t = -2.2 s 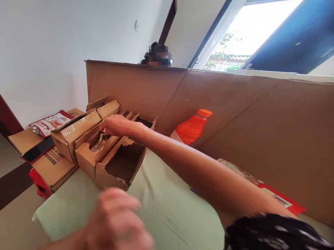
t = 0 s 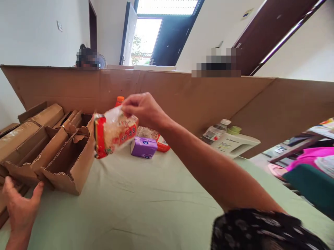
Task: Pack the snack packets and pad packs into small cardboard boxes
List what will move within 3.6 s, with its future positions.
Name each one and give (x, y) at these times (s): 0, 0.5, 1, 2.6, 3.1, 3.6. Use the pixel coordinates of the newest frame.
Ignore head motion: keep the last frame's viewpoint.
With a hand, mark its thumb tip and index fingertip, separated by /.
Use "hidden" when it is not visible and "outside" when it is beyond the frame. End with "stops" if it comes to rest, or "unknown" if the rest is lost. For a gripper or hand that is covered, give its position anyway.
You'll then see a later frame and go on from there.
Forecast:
clear snack packet with red and gold ends: (115, 131) (167, 155) (166, 152) stops
red and white snack packet: hidden hidden hidden hidden (64, 98) (150, 117)
right hand: (124, 110)/(123, 113) (174, 137)/(171, 141) (157, 137)/(154, 139) (66, 131)/(67, 127) (76, 96)/(73, 99) (147, 106)/(151, 110)

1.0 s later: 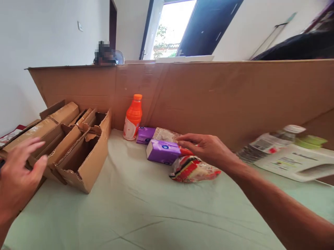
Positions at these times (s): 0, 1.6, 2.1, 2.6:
red and white snack packet: hidden hidden (79, 95) (171, 118)
left hand: (53, 147)/(55, 137) (84, 131)/(81, 128) unknown
right hand: (180, 142)/(175, 144) (80, 128)/(81, 124) (90, 93)/(87, 96) (169, 105)/(174, 110)

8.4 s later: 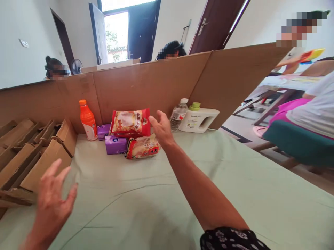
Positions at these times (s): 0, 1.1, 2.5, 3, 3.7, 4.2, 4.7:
long small cardboard box: (43, 169) (113, 184) (116, 186) (119, 185) (116, 180) (125, 189) (121, 186)
left hand: (72, 184)/(69, 169) (91, 210)/(101, 210) (96, 210)/(107, 206) (100, 209)/(112, 207) (90, 201)/(103, 203) (93, 207)/(106, 207) (106, 189)/(105, 177)

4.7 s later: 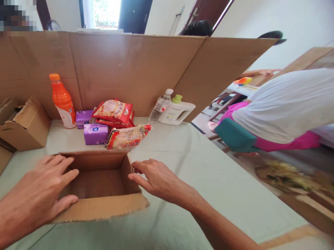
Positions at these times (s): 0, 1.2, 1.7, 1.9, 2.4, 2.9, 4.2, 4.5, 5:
clear snack packet with red and gold ends: (128, 137) (91, 157) (83, 178) (82, 178) (87, 187) (92, 176) stops
long small cardboard box: (97, 183) (97, 201) (86, 185) (88, 183) (91, 179) (92, 176) (95, 176) (98, 178) (96, 176)
left hand: (77, 191)/(77, 175) (77, 207)/(71, 164) (60, 191)/(53, 156) unknown
right hand: (131, 176)/(135, 176) (121, 159)/(123, 166) (115, 167)/(121, 182) (122, 169)/(122, 184) (103, 173)/(105, 180) (103, 160)/(91, 151) (124, 167)/(118, 171) (149, 156)/(145, 152) (133, 164)/(119, 165)

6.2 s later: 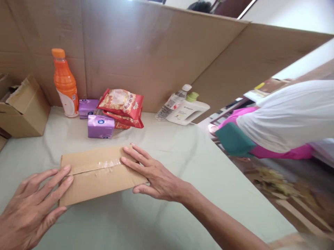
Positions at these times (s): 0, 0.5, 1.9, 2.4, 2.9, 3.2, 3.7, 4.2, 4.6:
red snack packet with cream picture: (121, 103) (121, 103) (121, 103) (121, 103) (121, 103) (121, 103) (121, 103) (119, 80) (82, 174)
long small cardboard box: (102, 174) (145, 167) (217, 137) stops
short small cardboard box: (25, 108) (25, 108) (25, 108) (18, 132) (74, 191) (89, 180) (92, 183) (95, 186) (97, 194)
left hand: (59, 201)/(71, 178) (100, 174)/(119, 160) (62, 145)/(63, 125) outside/(0, 139) (29, 227)/(45, 241) (25, 214)/(39, 229) unknown
right hand: (132, 194)/(119, 158) (171, 196)/(162, 159) unknown

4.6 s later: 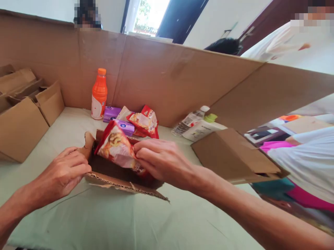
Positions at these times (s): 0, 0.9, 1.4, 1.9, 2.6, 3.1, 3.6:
red snack packet with cream picture: (121, 148) (123, 157) (123, 157) (123, 157) hidden hidden hidden
short small cardboard box: (125, 169) (122, 163) (124, 161) (124, 161) (120, 161) (121, 160) (148, 163)
left hand: (82, 168)/(90, 175) (82, 171)/(89, 167) (93, 166)/(91, 144) (92, 161)/(87, 139) (95, 157)/(101, 148) (86, 161)/(101, 156) unknown
right hand: (138, 153)/(140, 165) (156, 164)/(155, 166) (163, 157)/(156, 145) (152, 159)/(148, 138) (148, 169)/(137, 158) (145, 185)/(139, 161) (178, 195)/(175, 170)

